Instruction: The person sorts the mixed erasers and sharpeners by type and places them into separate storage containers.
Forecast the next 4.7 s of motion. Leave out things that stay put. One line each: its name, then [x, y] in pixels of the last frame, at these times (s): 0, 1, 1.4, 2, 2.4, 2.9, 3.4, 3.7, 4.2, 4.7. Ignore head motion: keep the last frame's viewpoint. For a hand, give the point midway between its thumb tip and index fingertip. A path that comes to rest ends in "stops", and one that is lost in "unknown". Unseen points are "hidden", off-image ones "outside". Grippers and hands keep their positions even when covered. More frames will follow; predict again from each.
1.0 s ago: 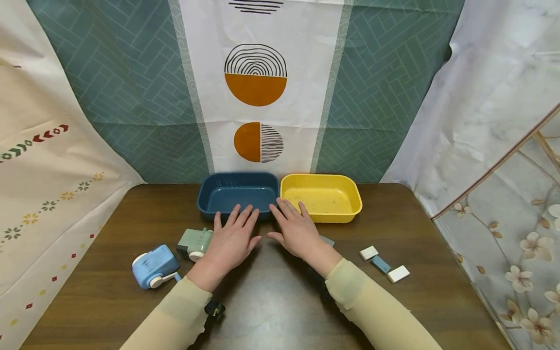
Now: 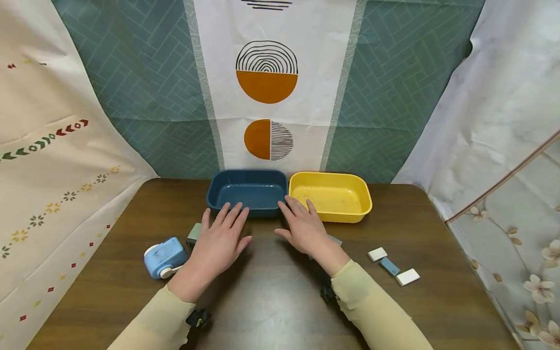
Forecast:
left hand: [246, 224] [218, 229] [212, 234] stops

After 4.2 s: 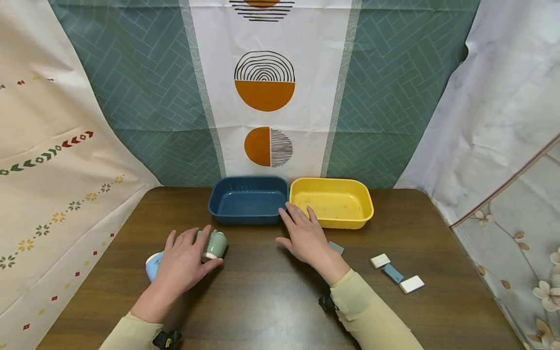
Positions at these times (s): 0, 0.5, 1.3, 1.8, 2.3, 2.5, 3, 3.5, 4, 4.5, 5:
green pencil sharpener: [214, 243] [214, 243] [214, 243] [214, 243] [214, 243] [214, 243] [214, 243] [212, 240] [211, 234] [212, 223] [214, 211]
left hand: [212, 244] [214, 244] [211, 245] [210, 245] [210, 246] [210, 246] [210, 244] [208, 240] [208, 233] [209, 224] [210, 213]

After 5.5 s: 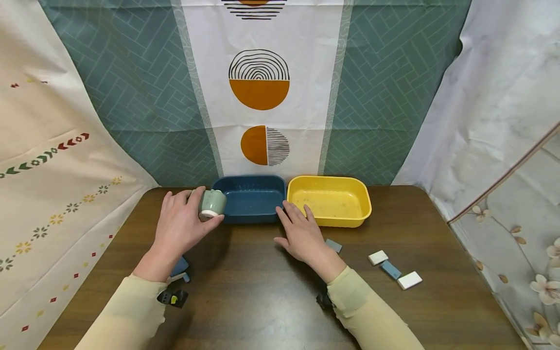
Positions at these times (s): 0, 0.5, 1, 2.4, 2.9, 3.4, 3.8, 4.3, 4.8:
green pencil sharpener: [213, 202] [218, 196] [223, 192] [234, 190] [234, 191] stops
left hand: [209, 203] [215, 196] [219, 192] [230, 189] [232, 191] stops

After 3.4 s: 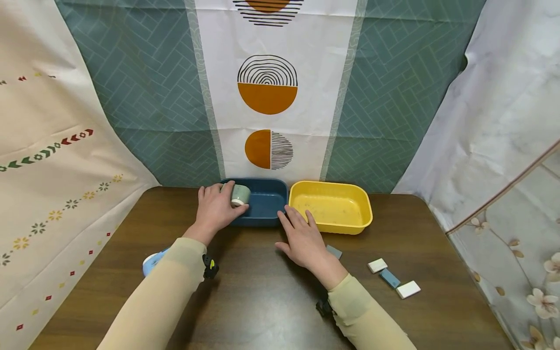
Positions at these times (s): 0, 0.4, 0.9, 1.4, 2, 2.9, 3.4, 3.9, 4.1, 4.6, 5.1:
left hand: [237, 195] [238, 195] [238, 195] [238, 195] [238, 194] [233, 190] [227, 190] [218, 190] [213, 192] [204, 202] [197, 212]

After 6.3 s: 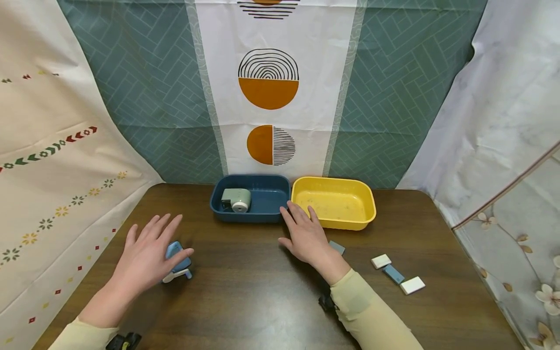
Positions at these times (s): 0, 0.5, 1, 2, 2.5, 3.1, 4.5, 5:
blue pencil sharpener: [176, 259] [176, 259] [176, 259] [176, 259] [176, 259] [174, 261] [180, 260] [188, 253]
left hand: [183, 235] [179, 242] [176, 248] [176, 259] [173, 260] [171, 261] [179, 258] [184, 252]

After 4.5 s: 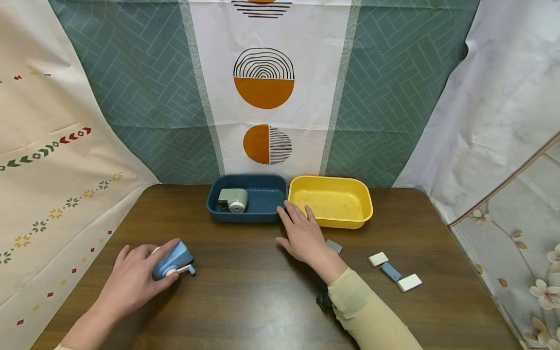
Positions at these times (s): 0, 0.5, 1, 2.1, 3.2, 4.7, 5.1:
blue pencil sharpener: [172, 260] [178, 253] [185, 246] [205, 226] [221, 208] [246, 190] [251, 187]
left hand: [175, 259] [180, 253] [186, 245] [206, 226] [221, 208] [246, 190] [250, 187]

